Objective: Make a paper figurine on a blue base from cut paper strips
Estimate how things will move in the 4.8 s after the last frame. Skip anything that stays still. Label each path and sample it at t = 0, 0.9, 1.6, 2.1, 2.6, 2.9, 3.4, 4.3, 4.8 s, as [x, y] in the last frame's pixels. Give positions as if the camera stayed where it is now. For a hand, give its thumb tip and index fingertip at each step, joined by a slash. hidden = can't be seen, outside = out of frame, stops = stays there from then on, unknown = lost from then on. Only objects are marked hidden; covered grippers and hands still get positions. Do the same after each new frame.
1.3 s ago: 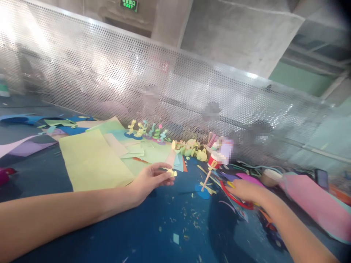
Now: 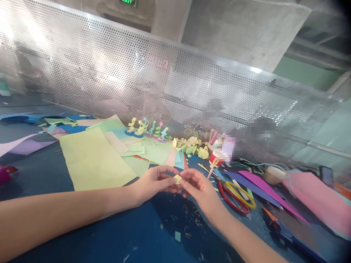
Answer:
left hand: [179, 180]/[180, 175] [179, 179]/[179, 176] [181, 186]/[180, 180] [180, 186]/[181, 181] [180, 189]/[181, 183] [179, 188]/[182, 183] [179, 182]/[178, 177] [179, 179]/[177, 179] [179, 185]/[176, 181]
right hand: [181, 180]/[181, 176] [181, 182]/[183, 174] [181, 186]/[181, 175] [181, 188]/[180, 175] [182, 191]/[180, 176] [183, 187]/[181, 174] [183, 179]/[183, 172] [181, 180]/[182, 174] [181, 182]/[183, 177]

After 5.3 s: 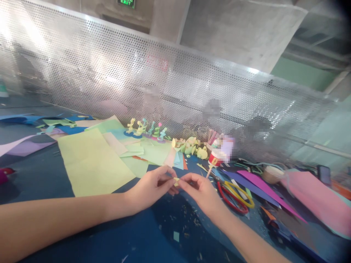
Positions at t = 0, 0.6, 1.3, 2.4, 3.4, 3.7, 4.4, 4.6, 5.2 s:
small yellow paper star: [176, 181] [175, 184] [174, 182] [176, 184] [176, 181] [176, 182] [177, 190] [178, 189] [175, 183]
left hand: [177, 181]/[176, 181] [178, 185]/[173, 185] [175, 179]/[172, 177] [177, 186]/[173, 182] [177, 186]/[177, 179] [177, 188]/[178, 182] [178, 193]/[179, 189] [179, 196]/[180, 189] [175, 188]/[176, 181]
right hand: [180, 181]/[179, 184] [178, 184]/[178, 187] [181, 185]/[180, 184] [183, 188]/[181, 191] [184, 185]/[182, 184] [183, 186]/[181, 186] [185, 192]/[182, 195] [186, 193]/[182, 195] [183, 186]/[180, 185]

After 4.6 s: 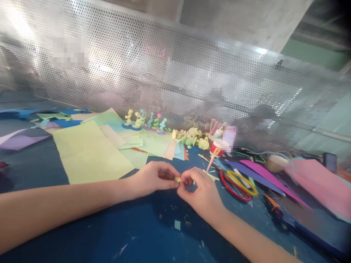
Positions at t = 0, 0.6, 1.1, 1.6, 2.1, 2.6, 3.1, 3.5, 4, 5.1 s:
small yellow paper star: [178, 179] [175, 173] [175, 177] [178, 182] [177, 171] [177, 172] [177, 173] [179, 181] [176, 172] [177, 175]
left hand: [179, 186]/[180, 179] [175, 178]/[175, 171] [175, 181]/[175, 176] [178, 187]/[180, 181] [178, 178]/[177, 170] [178, 177]/[179, 171] [177, 178]/[178, 172] [178, 185]/[181, 181] [176, 177]/[178, 167] [177, 179]/[179, 175]
right hand: [186, 183]/[183, 185] [183, 176]/[180, 175] [183, 180]/[181, 181] [186, 185]/[184, 186] [184, 178]/[182, 179] [184, 176]/[183, 177] [185, 177]/[183, 179] [186, 183]/[183, 185] [186, 176]/[183, 175] [183, 180]/[181, 180]

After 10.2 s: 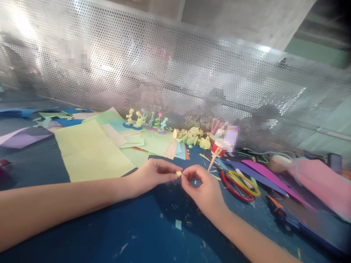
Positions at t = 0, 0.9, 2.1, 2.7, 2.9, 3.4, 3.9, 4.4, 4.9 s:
small yellow paper star: [179, 173] [177, 171] [181, 173] [178, 171] [179, 172] [177, 169] [201, 147] [208, 161] [207, 162]
left hand: [179, 178]/[183, 172] [179, 175]/[178, 168] [180, 179]/[179, 171] [179, 176]/[181, 171] [180, 177]/[182, 173] [178, 174]/[180, 170] [178, 173]/[177, 172] [177, 174]/[177, 177] [145, 158]/[151, 159]
right hand: [185, 177]/[185, 178] [183, 174]/[181, 173] [187, 178]/[186, 181] [186, 175]/[184, 175] [186, 176]/[184, 177] [184, 173]/[181, 171] [208, 153]/[204, 151] [212, 161]/[209, 163] [233, 144]/[230, 142]

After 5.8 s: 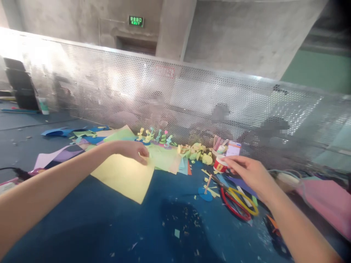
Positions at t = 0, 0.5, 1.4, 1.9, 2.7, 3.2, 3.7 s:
large yellow paper sheet: [124, 172] [138, 191] [138, 178] [138, 178] [140, 176] stops
left hand: [146, 165]/[146, 163] [173, 162]/[171, 165] [164, 194]/[163, 197] [163, 198]/[161, 197] [159, 190]/[162, 190] [158, 189]/[161, 191] [156, 188]/[159, 191]
right hand: [224, 160]/[221, 161] [184, 188]/[180, 187] [179, 190]/[182, 180] [177, 200]/[175, 197] [178, 195]/[179, 199] stops

